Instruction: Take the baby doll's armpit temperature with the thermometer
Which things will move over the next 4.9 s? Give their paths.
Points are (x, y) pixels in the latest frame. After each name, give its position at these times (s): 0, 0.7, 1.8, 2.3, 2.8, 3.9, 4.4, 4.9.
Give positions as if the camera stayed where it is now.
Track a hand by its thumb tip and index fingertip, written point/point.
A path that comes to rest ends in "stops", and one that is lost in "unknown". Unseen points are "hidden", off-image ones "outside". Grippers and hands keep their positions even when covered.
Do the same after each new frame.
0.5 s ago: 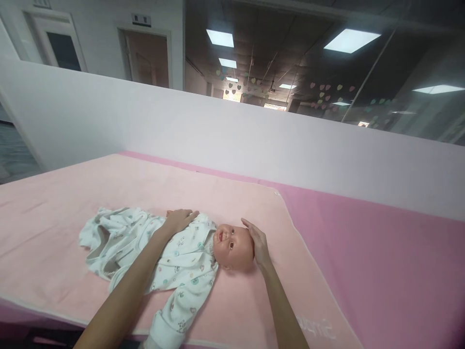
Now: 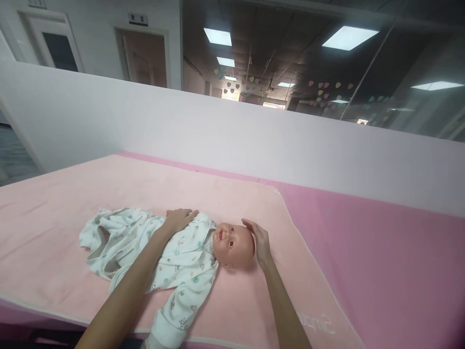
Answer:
glass thermometer with blue cap: hidden hidden hidden hidden hidden (204, 235) (185, 237) (190, 231)
left hand: (198, 211)/(191, 221) (198, 211)/(191, 220) (198, 211)/(192, 221) (194, 206)/(199, 201) (193, 230)/(193, 233) (191, 237)/(192, 238) stops
right hand: (251, 222)/(243, 220) (252, 222)/(245, 221) (246, 225)/(238, 224) (246, 224)/(238, 225) (247, 225)/(243, 222) (234, 241)/(224, 249) (217, 240)/(208, 246) (217, 239)/(208, 246)

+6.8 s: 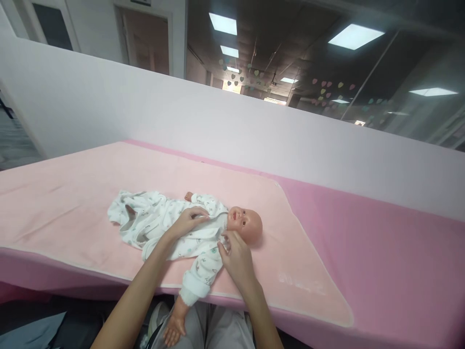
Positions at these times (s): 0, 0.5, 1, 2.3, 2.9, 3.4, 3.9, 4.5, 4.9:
left hand: (210, 218)/(211, 218) (210, 218)/(213, 218) (211, 218)/(211, 219) (210, 216)/(211, 218) (212, 223)/(210, 218) (212, 221)/(209, 220) (208, 219)/(210, 216) (196, 220)/(198, 215) (197, 219)/(201, 219)
right hand: (223, 242)/(221, 238) (217, 219)/(214, 224) (216, 216)/(213, 216) (216, 214)/(207, 213) (217, 214)/(208, 214) (219, 212)/(212, 213) (216, 218)/(210, 217) (202, 223)/(198, 221) (201, 220)/(201, 222)

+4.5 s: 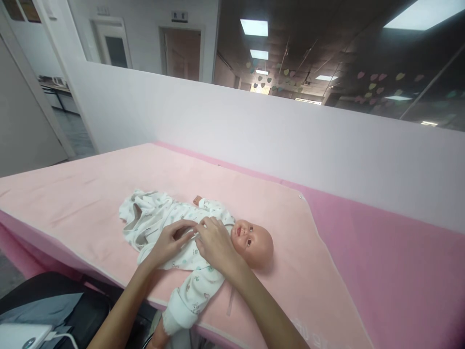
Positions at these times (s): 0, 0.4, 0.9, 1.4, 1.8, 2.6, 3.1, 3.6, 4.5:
left hand: (194, 231)/(198, 224) (196, 229)/(202, 229) (195, 226)/(198, 229) (196, 229)/(200, 228) (197, 232)/(199, 228) (194, 229)/(198, 230) (194, 229)/(196, 234) (194, 228)/(197, 231) (179, 243)/(184, 232)
right hand: (200, 235)/(196, 232) (201, 231)/(200, 233) (201, 227)/(200, 229) (202, 227)/(199, 229) (204, 227)/(200, 227) (204, 226)/(198, 226) (201, 228)/(198, 229) (196, 232)/(197, 230) (182, 240)/(182, 238)

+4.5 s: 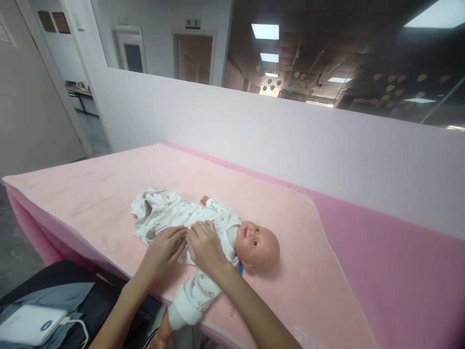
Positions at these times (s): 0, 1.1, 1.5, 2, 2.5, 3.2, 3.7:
left hand: (186, 240)/(191, 230) (187, 237)/(191, 233) (187, 236)/(190, 229) (187, 239)/(184, 232) (181, 236)/(184, 231) (181, 236)/(182, 235) (185, 237)/(187, 235)
right hand: (189, 238)/(189, 236) (193, 234)/(190, 236) stops

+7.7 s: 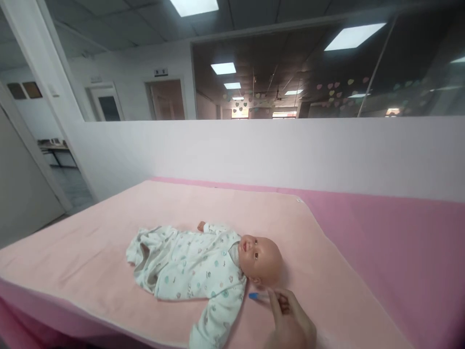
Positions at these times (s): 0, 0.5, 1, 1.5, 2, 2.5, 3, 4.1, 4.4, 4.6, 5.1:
glass thermometer with blue cap: (264, 299) (255, 269) (246, 239) (225, 223) (226, 211) (241, 189) (231, 237) (259, 302) (256, 299) (256, 301) (255, 307)

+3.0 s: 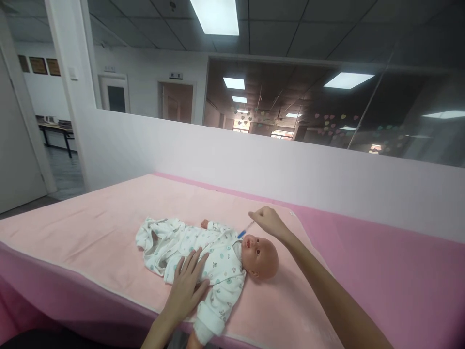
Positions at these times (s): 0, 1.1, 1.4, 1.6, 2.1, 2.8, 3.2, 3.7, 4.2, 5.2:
glass thermometer with blue cap: (246, 229) (256, 293) stops
left hand: (204, 278)/(209, 254) (225, 252)/(230, 250) (224, 251)/(228, 251) (225, 251)/(227, 250) (224, 251)/(226, 254) (211, 255)/(214, 254) (210, 258)/(216, 254) (216, 262)/(221, 259) (212, 259)/(215, 259) (213, 258)/(216, 257)
right hand: (253, 207)/(268, 216) (258, 297)/(261, 313) (254, 291)/(259, 310) (246, 269)/(247, 281) (230, 254)/(225, 251) (225, 262)/(218, 255) (221, 261)/(215, 256) (220, 260)/(214, 258) (221, 261)/(213, 259) (218, 260)/(215, 262)

